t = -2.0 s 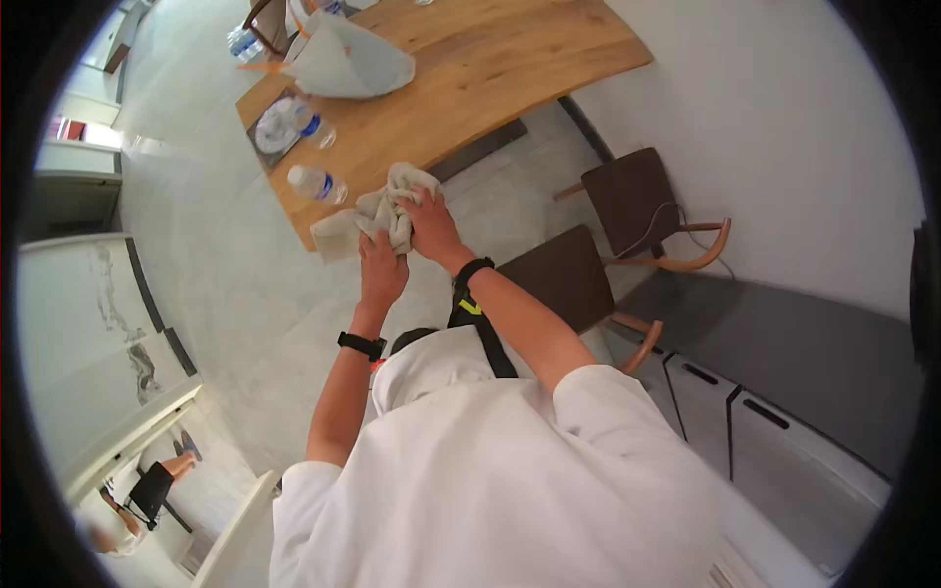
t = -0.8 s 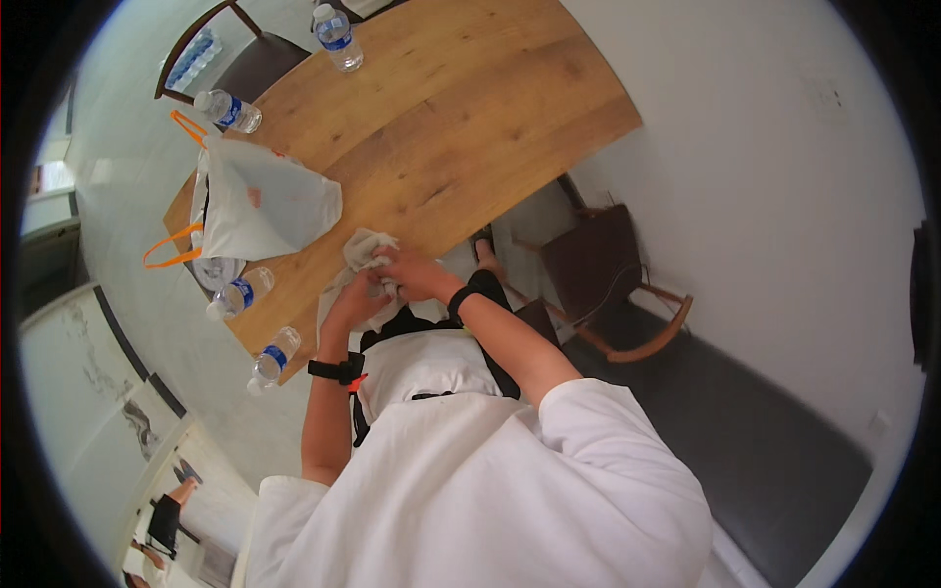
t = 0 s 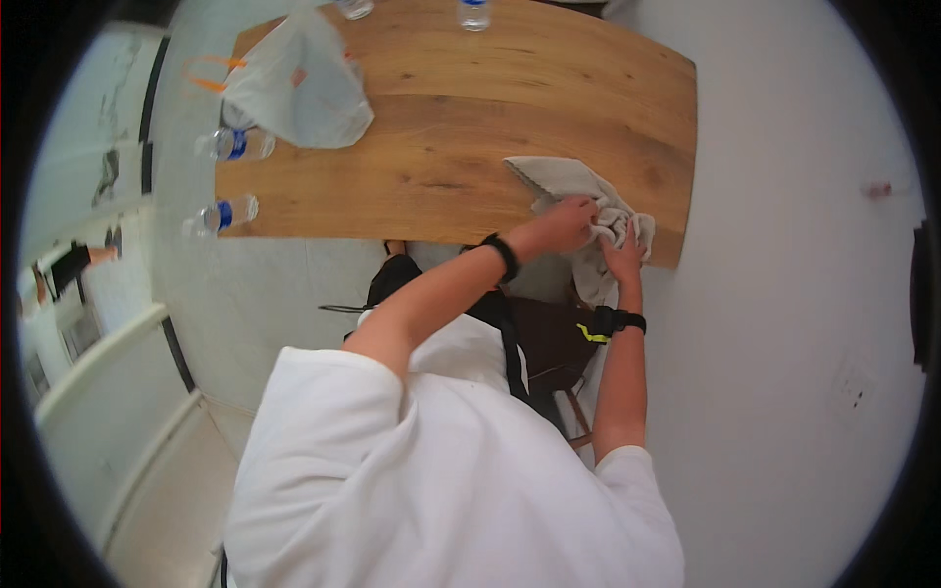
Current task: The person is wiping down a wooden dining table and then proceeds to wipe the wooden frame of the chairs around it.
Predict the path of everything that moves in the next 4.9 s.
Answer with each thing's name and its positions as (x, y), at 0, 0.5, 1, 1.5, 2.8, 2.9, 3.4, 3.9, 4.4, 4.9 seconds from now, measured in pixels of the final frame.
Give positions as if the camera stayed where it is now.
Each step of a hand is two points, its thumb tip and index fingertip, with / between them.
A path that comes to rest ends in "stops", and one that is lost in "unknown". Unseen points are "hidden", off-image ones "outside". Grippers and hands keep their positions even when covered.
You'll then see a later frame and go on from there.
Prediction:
beige cloth: (600, 215) (568, 181) (510, 211) (595, 201) (292, 218) (291, 224) (551, 245) (436, 226) (646, 245) (639, 241)
clear water bottle with blue label: (223, 215) (223, 215) (214, 241) (160, 319) (167, 309) (166, 312) (224, 284) (310, 249) (570, 163) (618, 123)
left hand: (588, 230)/(594, 217) (261, 238)/(231, 245) (241, 228)/(222, 224) (174, 304)/(158, 303) (199, 287)/(181, 282) (197, 290)/(179, 285) (283, 270)/(253, 246) (357, 258)/(334, 215) (560, 187)/(551, 151) (599, 147)/(587, 111)
right hand: (597, 240)/(632, 222) (560, 180)/(608, 172) (523, 223)/(548, 198) (601, 184)/(627, 198) (276, 238)/(263, 216) (279, 246)/(263, 223) (549, 245)/(577, 227) (403, 261)/(379, 224) (651, 251)/(669, 230) (629, 243)/(661, 225)

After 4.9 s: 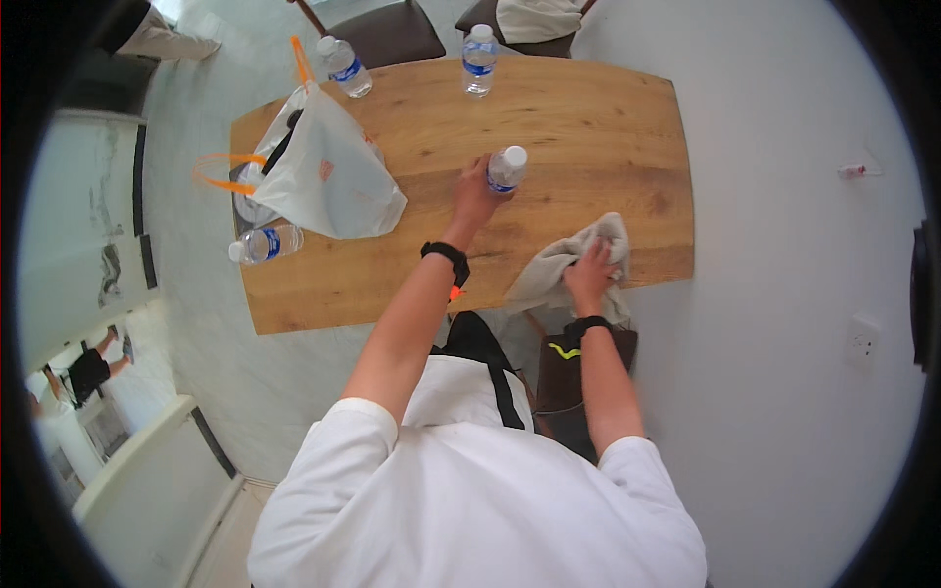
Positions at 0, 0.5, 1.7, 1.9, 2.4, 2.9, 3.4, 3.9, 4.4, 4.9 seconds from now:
beige cloth: (582, 262) (497, 277) (420, 284) (372, 303) (475, 294) (437, 293) (576, 276) (546, 284) (329, 302) (333, 296)
clear water bottle with blue label: (266, 244) (266, 244) (266, 244) (266, 244) (272, 239) (371, 192) (480, 120) (494, 123) stops
left hand: (512, 189)/(493, 158) (491, 213)/(478, 181) (104, 421)/(97, 404) (222, 281)/(204, 253) (299, 237)/(276, 222) (403, 200)/(380, 173) (491, 142)/(471, 111) (415, 298)/(419, 289) (267, 317)/(267, 309) (303, 305)/(302, 280)
right hand: (573, 266)/(601, 240) (500, 300)/(499, 260) (411, 294)/(416, 257) (387, 323)/(376, 288) (471, 300)/(485, 273) (450, 312)/(441, 278) (575, 287)/(590, 260) (544, 293)/(561, 262) (328, 319)/(315, 286) (346, 309)/(345, 276)

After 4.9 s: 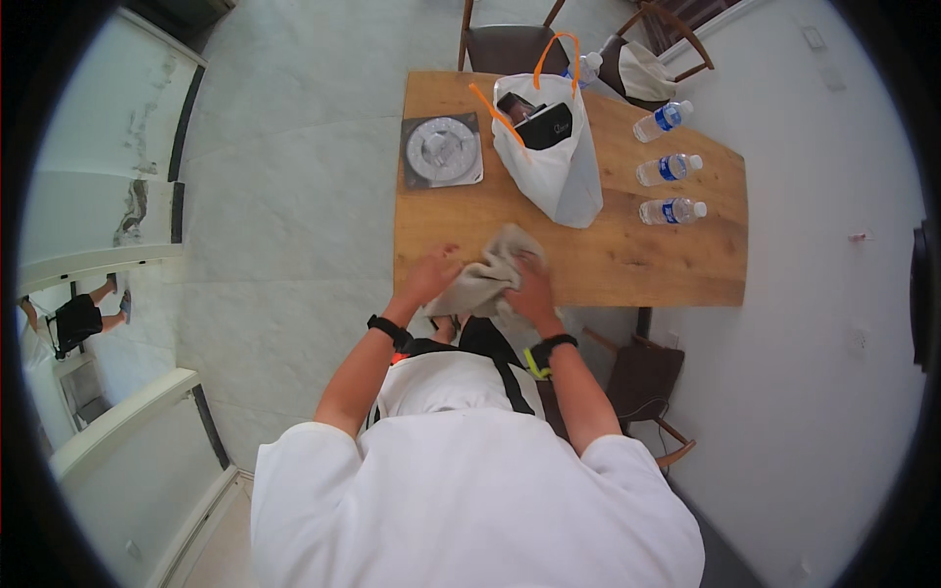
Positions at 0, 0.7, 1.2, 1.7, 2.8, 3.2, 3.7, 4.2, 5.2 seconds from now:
beige cloth: (496, 275) (554, 288) (488, 303) (441, 208) (442, 249) (404, 162) (429, 273) (427, 233) (418, 280)
square gray pack with round clear dish: (443, 150) (443, 154) (329, 164) (270, 74) (322, 27) (353, 57) (422, 121) (440, 133) (440, 133)
left hand: (462, 278)/(464, 253) (422, 180)/(395, 168) (310, 192)/(312, 177) (247, 127)/(256, 114) (294, 54)/(309, 45) (332, 77)/(337, 72) (404, 141)/(410, 117) (408, 135)/(406, 129) (515, 115)/(520, 115)
right hand: (507, 290)/(515, 258) (543, 290)/(588, 285) (468, 309)/(509, 300) (422, 215)/(459, 192) (426, 248)/(460, 258) (389, 171)/(423, 153) (412, 269)/(448, 260) (413, 245)/(446, 232) (404, 280)/(438, 286)

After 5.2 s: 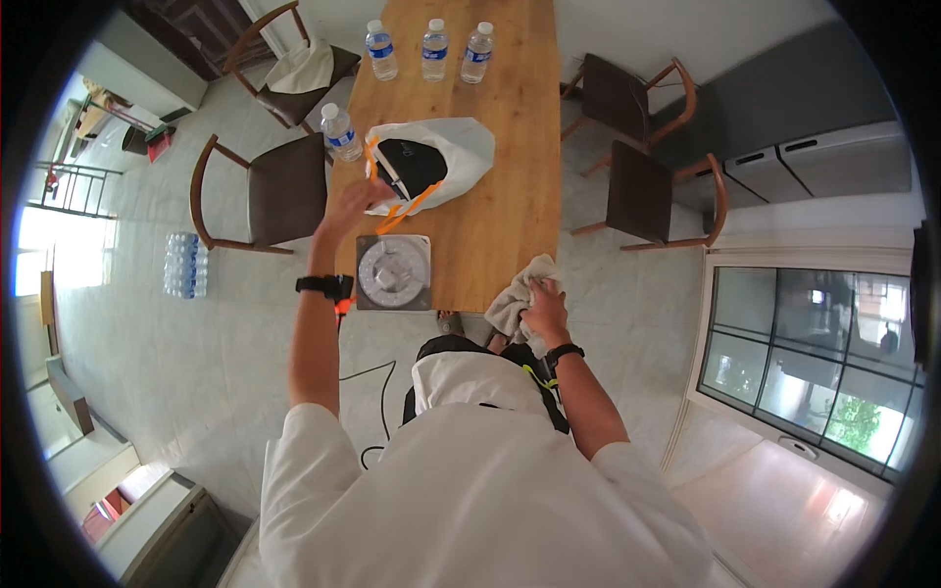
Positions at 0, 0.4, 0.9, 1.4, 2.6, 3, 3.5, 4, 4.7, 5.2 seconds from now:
beige cloth: (525, 298) (522, 297) (523, 306) (587, 319) (664, 363) (678, 332) (707, 242) (697, 242) (722, 250) (684, 227)
white bag with orange handles: (426, 165) (442, 183) (452, 197) (425, 191) (610, 170) (673, 175) (673, 186) stops
left hand: (384, 195)/(381, 191) (443, 211)/(437, 224) (497, 257)/(464, 231) (454, 264)/(445, 246) (615, 104)/(607, 101) (675, 156)/(672, 155) (679, 184)/(676, 185) (679, 205)/(668, 203) (641, 232)/(625, 225) (546, 297)/(536, 294)
right hand: (525, 311)/(531, 281) (519, 314)/(527, 281) (530, 316)/(538, 284) (598, 316)/(607, 299) (672, 365)/(673, 362) (688, 334)/(690, 332) (711, 250)/(720, 237) (699, 245)/(707, 235) (729, 252)/(736, 240) (697, 234)/(688, 206)

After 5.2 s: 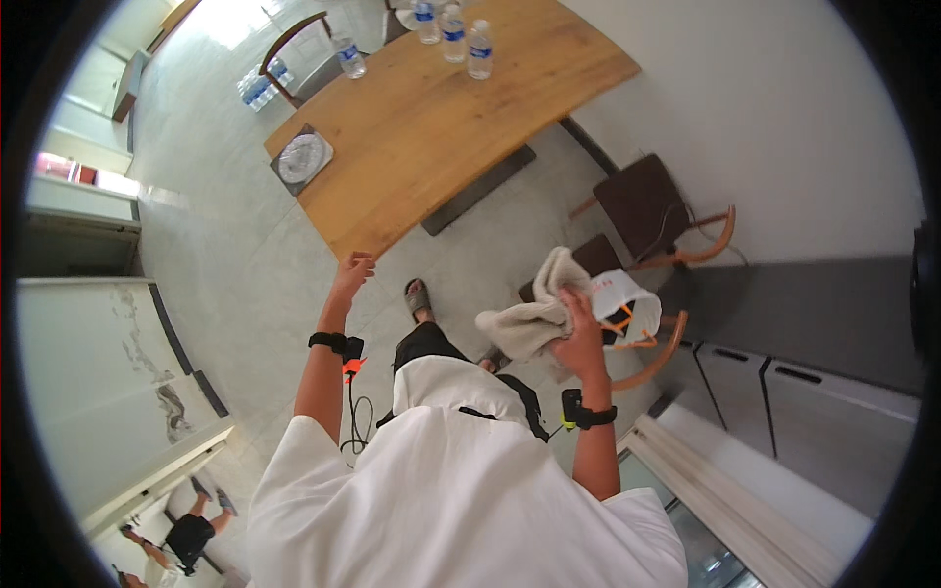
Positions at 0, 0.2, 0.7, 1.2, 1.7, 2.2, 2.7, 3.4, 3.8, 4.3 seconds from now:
beige cloth: (538, 309) (479, 302) (467, 263) (455, 176) (397, 189) (420, 227) (370, 152) (316, 222) (303, 157) (312, 158)
square gray pack with round clear dish: (301, 159) (301, 159) (318, 166) (283, 207) (235, 237) (209, 200) (224, 136) (334, 149) (345, 184) (348, 188)
left hand: (372, 261)/(373, 256) (333, 233)/(331, 235) (322, 198)/(311, 210) (281, 255)/(279, 257) (241, 296)/(241, 292) (211, 251)/(214, 241) (212, 186)/(218, 177) (344, 179)/(359, 172) (345, 215)/(360, 210) (343, 88)/(355, 67)
right hand: (553, 333)/(561, 290) (497, 315)/(495, 270) (478, 270)/(481, 232) (467, 186)/(475, 155) (379, 202)/(395, 159) (417, 231)/(432, 203) (360, 149)/(377, 126) (308, 205)/(331, 187) (284, 161)/(307, 149) (302, 153)/(326, 142)

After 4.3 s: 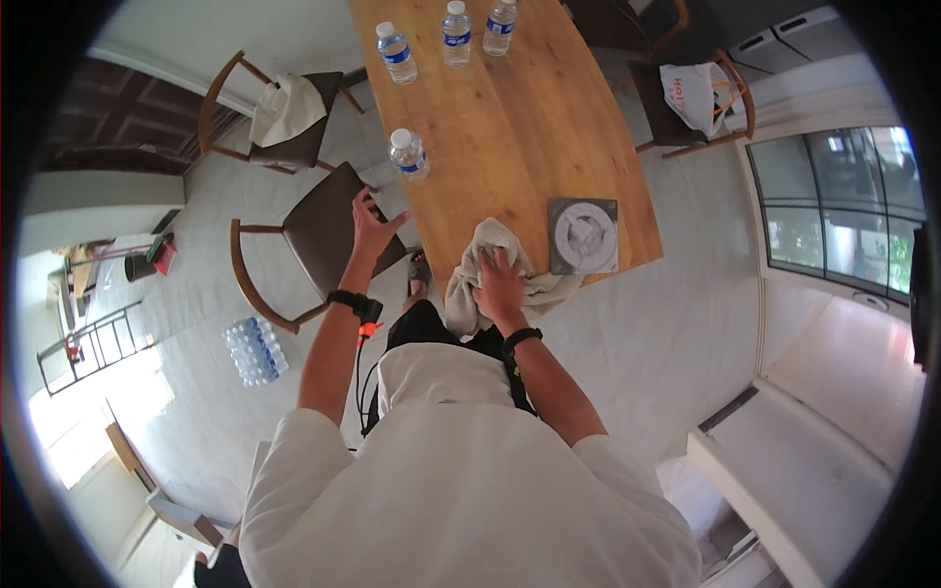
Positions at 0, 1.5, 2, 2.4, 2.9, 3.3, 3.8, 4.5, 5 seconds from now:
beige cloth: (497, 276) (474, 268) (471, 249) (454, 206) (450, 229) (448, 228) (448, 226) (444, 224) (428, 204)
clear water bottle with blue label: (500, 25) (500, 25) (500, 25) (500, 25) (500, 25) (500, 25) (500, 25) (500, 25) (526, 44)
clear water bottle with blue label: (456, 34) (456, 34) (456, 34) (456, 34) (456, 34) (456, 34) (456, 34) (456, 34) (499, 40)
clear water bottle with blue label: (396, 53) (396, 53) (396, 53) (403, 55) (519, 83) (605, 140) (617, 153) stops
left hand: (408, 213)/(373, 192) (521, 193)/(522, 173) (391, 99)/(370, 72) (407, 89)/(406, 66) (512, 128)/(527, 110) (588, 168)/(605, 149) (562, 171)/(581, 155) (444, 85)/(474, 41) (468, 80)/(506, 53)
right hand: (478, 290)/(483, 252) (454, 272)/(478, 245) (456, 253)/(485, 230) (439, 200)/(472, 182) (443, 229)/(481, 230) (444, 229)/(479, 233) (439, 228)/(474, 229) (439, 223)/(476, 231) (424, 202)/(460, 217)

